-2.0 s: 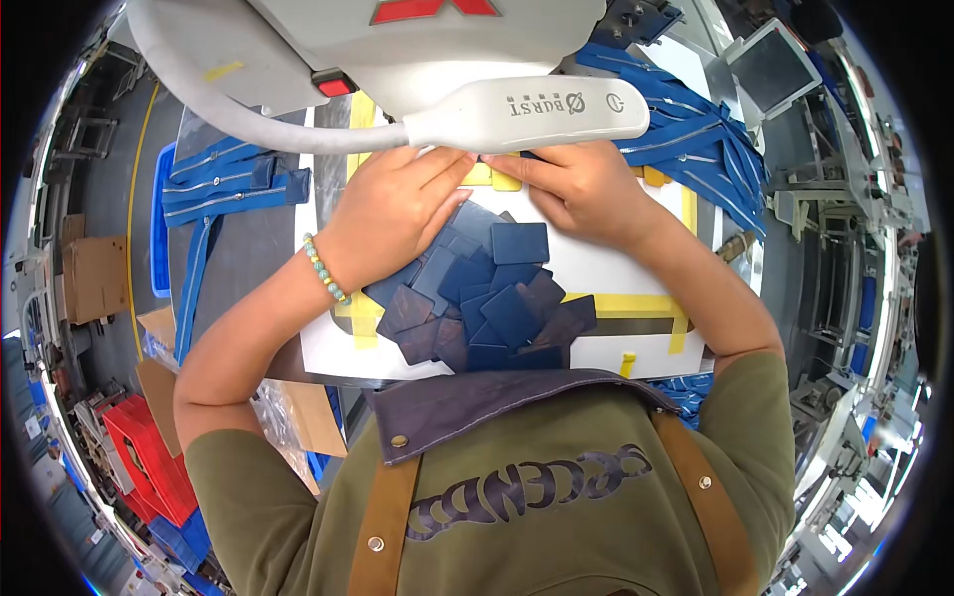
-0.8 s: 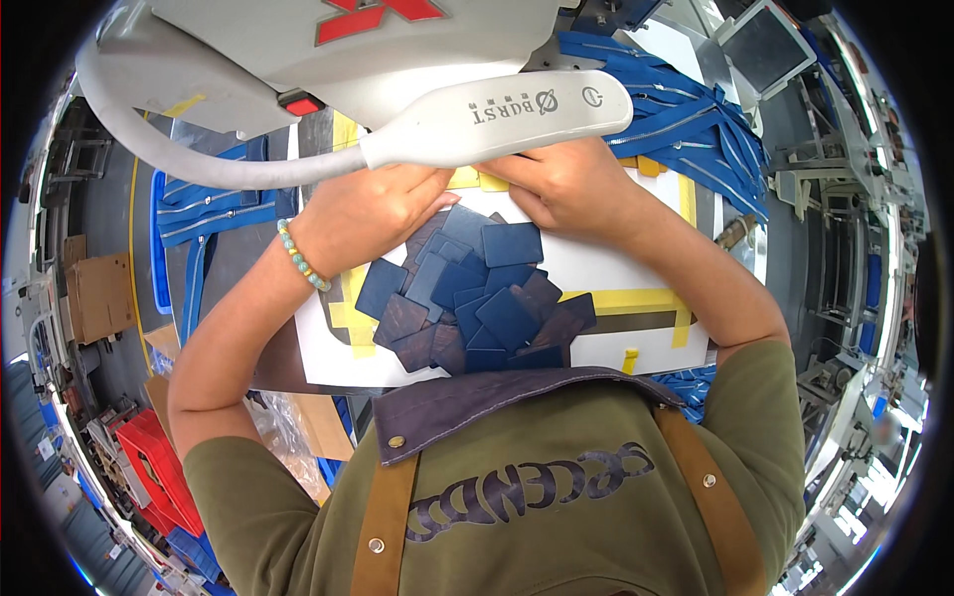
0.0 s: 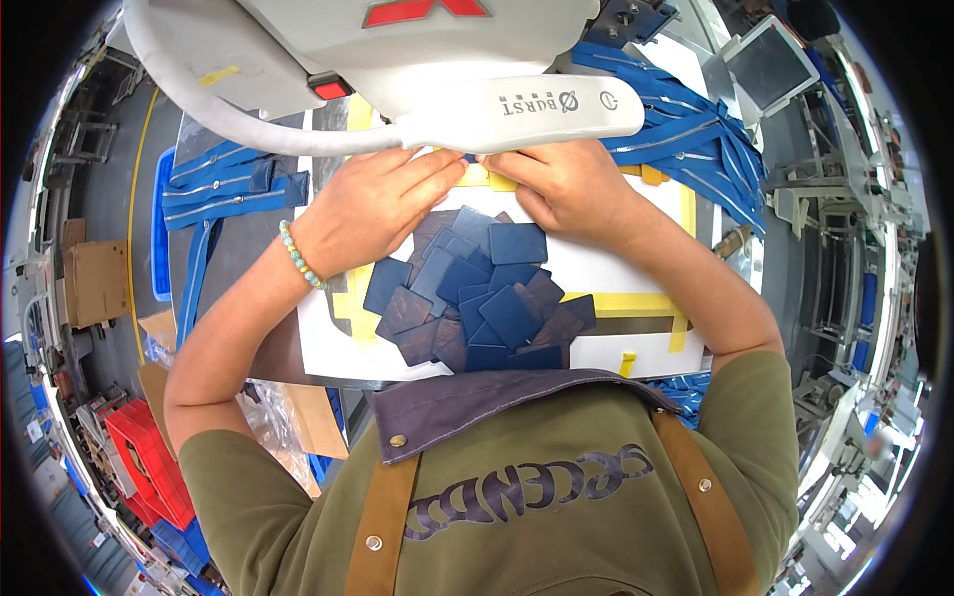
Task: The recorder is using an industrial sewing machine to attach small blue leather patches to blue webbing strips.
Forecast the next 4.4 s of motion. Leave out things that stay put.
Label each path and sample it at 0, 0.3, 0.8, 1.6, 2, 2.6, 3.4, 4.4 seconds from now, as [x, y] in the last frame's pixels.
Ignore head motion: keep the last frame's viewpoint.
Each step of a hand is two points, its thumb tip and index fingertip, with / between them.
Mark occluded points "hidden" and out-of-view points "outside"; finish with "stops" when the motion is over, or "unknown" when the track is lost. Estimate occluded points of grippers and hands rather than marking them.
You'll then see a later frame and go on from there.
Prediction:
blue zipper strip with end patch: hidden hidden hidden hidden [463, 141] [466, 145] [470, 150] [242, 239]
left hand: [428, 197]/[461, 162] [425, 194]/[457, 172] [424, 188]/[462, 168] [423, 191]/[458, 169] [424, 194]/[450, 165] [401, 169]/[409, 151] [407, 170]/[401, 150] [232, 163]/[280, 163]
right hand: [525, 186]/[496, 165] [541, 185]/[510, 168] [553, 191]/[516, 165] [559, 197]/[514, 171] [551, 193]/[508, 168] [559, 174]/[516, 146] [545, 153]/[521, 134] [549, 341]/[515, 303]

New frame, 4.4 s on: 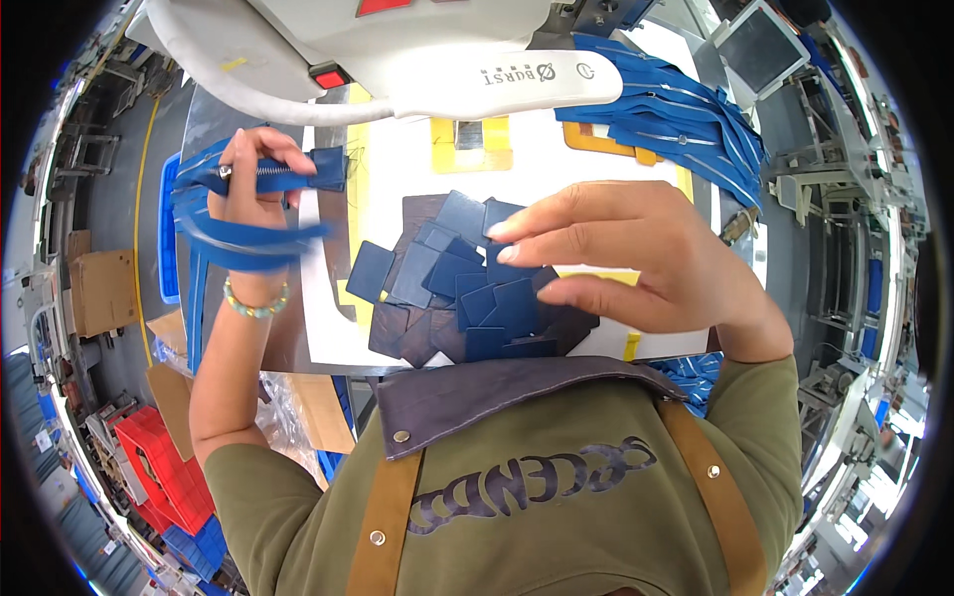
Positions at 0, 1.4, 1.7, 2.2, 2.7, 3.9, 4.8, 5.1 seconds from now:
blue zipper strip with end patch: [250, 223] [262, 167] [262, 167] [262, 167] [262, 167] [204, 168] [241, 154] hidden
pile of blue leather patches: [462, 283] [462, 283] [452, 283] [489, 273] [512, 285] stops
single blue leather patch: [507, 218] [502, 223] [505, 216] hidden hidden [549, 179] [472, 147] [471, 145]
left hand: [242, 146]/[288, 147] [122, 229]/[114, 225] [421, 357]/[409, 235] [492, 330]/[487, 207] [471, 242]/[494, 185] [305, 150]/[303, 135] [421, 172]/[454, 147] [430, 163]/[449, 145]
right hand: [551, 300]/[516, 261] [549, 247]/[530, 218] [547, 352]/[478, 275] [531, 313]/[493, 234] [580, 232]/[568, 197] [583, 181]/[580, 170] [506, 180]/[491, 149] [511, 166]/[507, 147]

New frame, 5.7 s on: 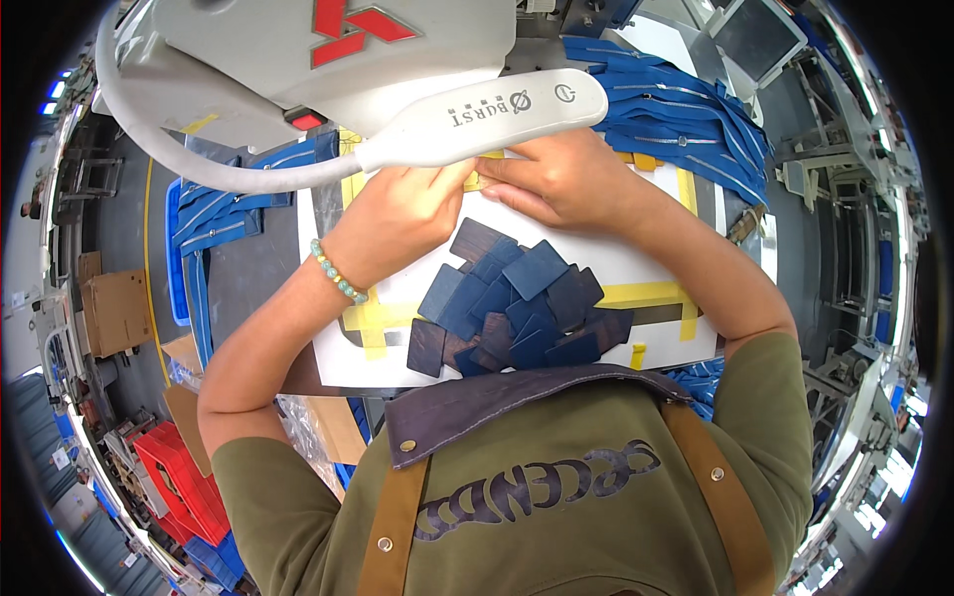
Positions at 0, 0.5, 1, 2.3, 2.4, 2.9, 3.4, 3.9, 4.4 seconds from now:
blue zipper strip: hidden hidden hidden hidden hidden [646, 76] [519, 156] [489, 153] [581, 146]
single blue leather patch: [462, 161] [461, 157] [436, 162] [456, 153] [458, 153] [457, 153] [451, 161] hidden hidden
left hand: [443, 185]/[448, 174] [423, 188]/[447, 166] [424, 180]/[443, 163] [419, 185]/[438, 169] [418, 186]/[437, 170] [416, 185]/[435, 168] [421, 180]/[430, 175] [448, 198]/[457, 164] [451, 194]/[453, 168]
right hand: [495, 194]/[487, 171] [485, 207]/[492, 174] [484, 204]/[475, 172] [643, 71]/[629, 41] [666, 69]/[653, 40] [635, 71]/[630, 63] [506, 141]/[497, 128] [481, 135]/[477, 107] [670, 113]/[670, 105]

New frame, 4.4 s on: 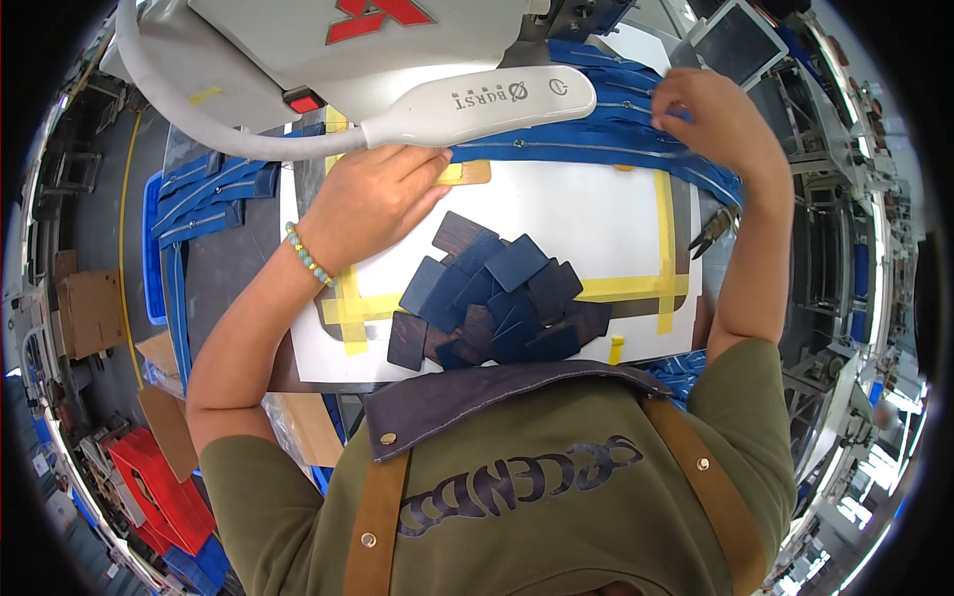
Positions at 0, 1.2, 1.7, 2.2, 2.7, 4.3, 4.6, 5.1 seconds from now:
blue zipper strip: [559, 146] [604, 144] [609, 146] stops
left hand: [431, 192]/[434, 166] [433, 194]/[431, 172] [404, 198]/[404, 161] [409, 200]/[410, 157] [410, 201]/[410, 157] [428, 197]/[429, 163] [429, 198]/[437, 168] [412, 197]/[428, 166]
right hand: [645, 116]/[645, 108] [503, 173]/[472, 162] [509, 167]/[472, 146] [515, 159]/[504, 151] [486, 194]/[452, 157] [491, 187]/[459, 164] [487, 186]/[464, 169] [485, 186]/[470, 173]

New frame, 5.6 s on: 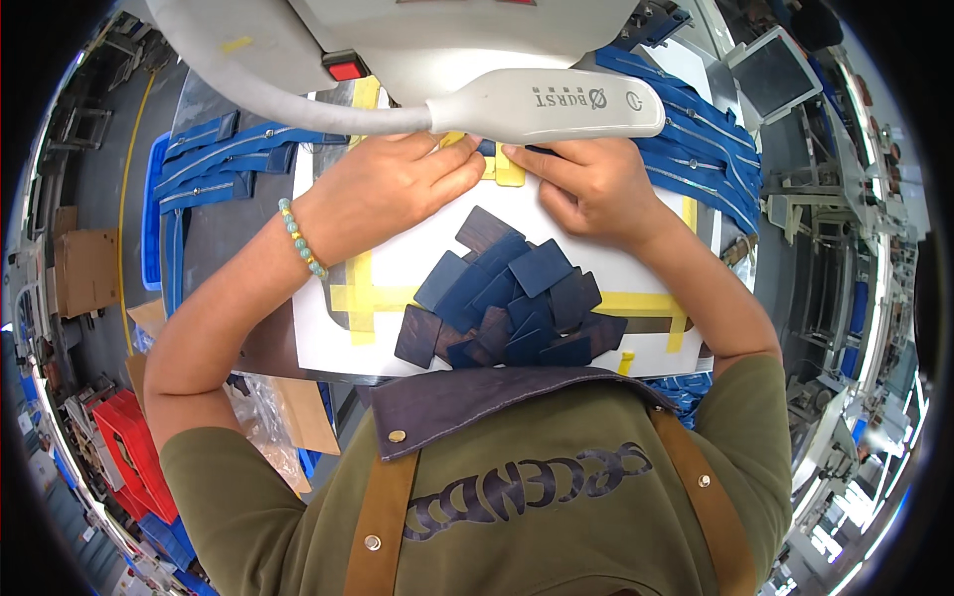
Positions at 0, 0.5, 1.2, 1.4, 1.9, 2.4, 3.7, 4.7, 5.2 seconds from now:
blue zipper strip: [656, 167] [660, 168] [665, 165] [666, 167] [679, 174] [680, 167] [441, 314] hidden hidden
pile of blue zipper strips: [698, 127] [698, 127] [698, 127] [698, 127] [698, 127] [698, 127] [698, 127] [672, 120] [675, 138]
left hand: [439, 182]/[469, 159] [437, 182]/[471, 160] [437, 182]/[462, 161] [437, 182]/[461, 161] [433, 184]/[445, 149] [405, 150]/[406, 130] [432, 267]/[449, 231] [122, 172]/[117, 151] [416, 245]/[460, 227]
right hand: [548, 179]/[519, 157] [551, 186]/[520, 160] [551, 191]/[516, 161] [554, 195]/[516, 163] [553, 188]/[518, 153] [563, 169]/[540, 140] [534, 355]/[519, 335] [654, 133]/[667, 81] [689, 136]/[718, 66]

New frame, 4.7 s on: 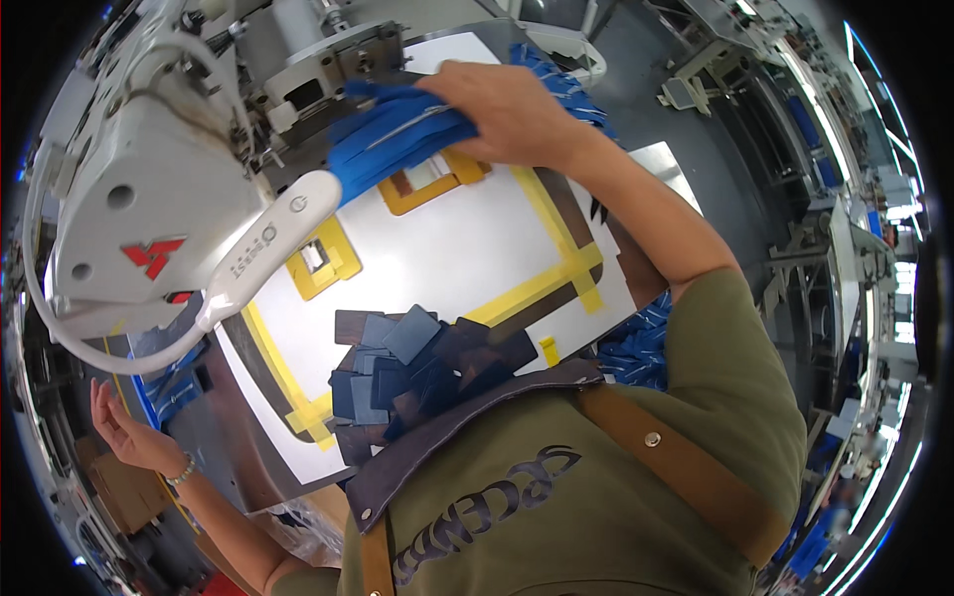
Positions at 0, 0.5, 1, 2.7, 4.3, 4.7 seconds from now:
pile of blue zipper strips: [447, 119] [464, 129] [482, 112] [464, 109] [472, 129] [472, 129]
bunch of blue zipper strips: hidden hidden [640, 344] [488, 8] [444, 99] [454, 110]
left hand: [112, 397]/[101, 383] [315, 356]/[327, 329] [441, 191]/[459, 124] [397, 181]/[387, 118] [411, 200]/[428, 167] [391, 364]/[398, 330]
right hand: [447, 139]/[422, 90] [478, 115]/[459, 37] [590, 124]/[538, 53] unknown

